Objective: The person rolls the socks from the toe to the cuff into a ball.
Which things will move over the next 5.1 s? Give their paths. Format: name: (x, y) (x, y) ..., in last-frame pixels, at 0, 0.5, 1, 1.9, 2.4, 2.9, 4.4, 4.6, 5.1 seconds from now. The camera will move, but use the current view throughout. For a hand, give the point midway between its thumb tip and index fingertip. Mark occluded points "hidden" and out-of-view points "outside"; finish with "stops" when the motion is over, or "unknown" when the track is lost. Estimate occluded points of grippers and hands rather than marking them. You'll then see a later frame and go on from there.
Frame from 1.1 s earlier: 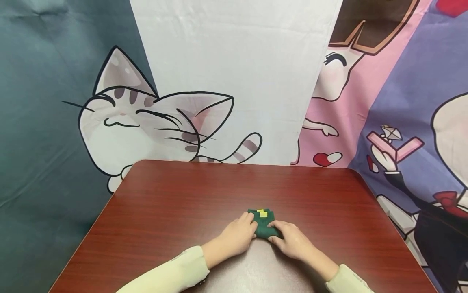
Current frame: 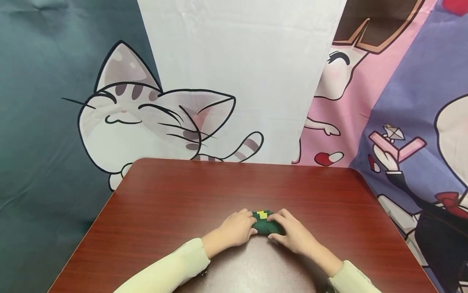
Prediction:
pair of dark green socks: (265, 224) (265, 223) (266, 223) (266, 228) (264, 226) (261, 225) (262, 220) (260, 219) (252, 213)
left hand: (255, 230) (258, 229) (256, 232) (256, 233) (255, 228) (256, 224) (254, 222) (253, 222) (250, 207)
right hand: (268, 230) (268, 230) (268, 229) (267, 230) (267, 226) (265, 227) (263, 225) (261, 224) (252, 216)

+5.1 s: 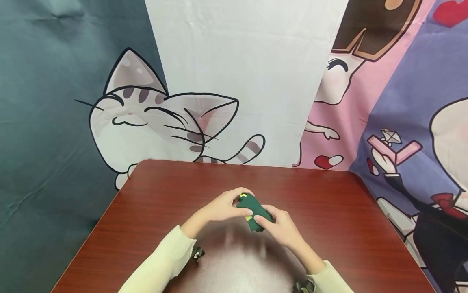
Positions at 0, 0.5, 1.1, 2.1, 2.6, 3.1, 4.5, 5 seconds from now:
pair of dark green socks: (254, 212) (248, 218) (244, 216) (245, 215) (241, 214) (243, 217) (243, 213) (244, 212)
left hand: (252, 206) (246, 208) (243, 204) (243, 207) (240, 209) (242, 213) stops
right hand: (254, 215) (243, 227) (238, 226) (238, 224) (242, 226) (250, 214) (257, 204) (261, 201)

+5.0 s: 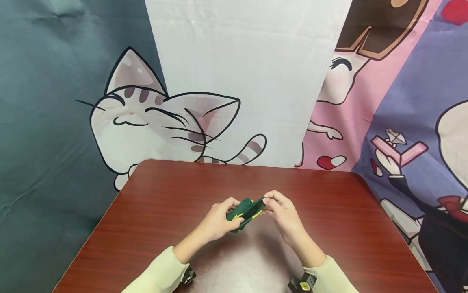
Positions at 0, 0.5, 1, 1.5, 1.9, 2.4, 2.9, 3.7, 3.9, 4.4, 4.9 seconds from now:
pair of dark green socks: (245, 213) (251, 219) (249, 213) (245, 207) (245, 205) (238, 201) (239, 203) (235, 196) (234, 193) (238, 188) (241, 187)
left hand: (243, 215) (247, 224) (248, 214) (243, 197) (244, 198) (236, 192) (237, 196) (232, 187) (232, 184) (235, 179) (236, 180)
right hand: (262, 202) (258, 206) (247, 201) (245, 193) (246, 193) (248, 195) (250, 202) (250, 208) (248, 209) (237, 214) (240, 212)

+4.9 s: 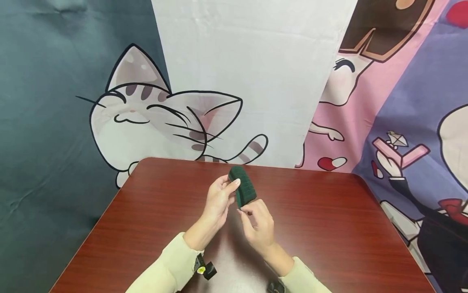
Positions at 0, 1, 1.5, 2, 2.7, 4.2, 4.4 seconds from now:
pair of dark green socks: (243, 186) (246, 198) (246, 202) (245, 205) (245, 209) (244, 213) (243, 215)
left hand: (237, 180) (243, 191) (243, 196) (242, 199) (241, 203) (241, 208) (241, 210)
right hand: (241, 212) (251, 195) (249, 198) (249, 200) (249, 204) (248, 208) (247, 209)

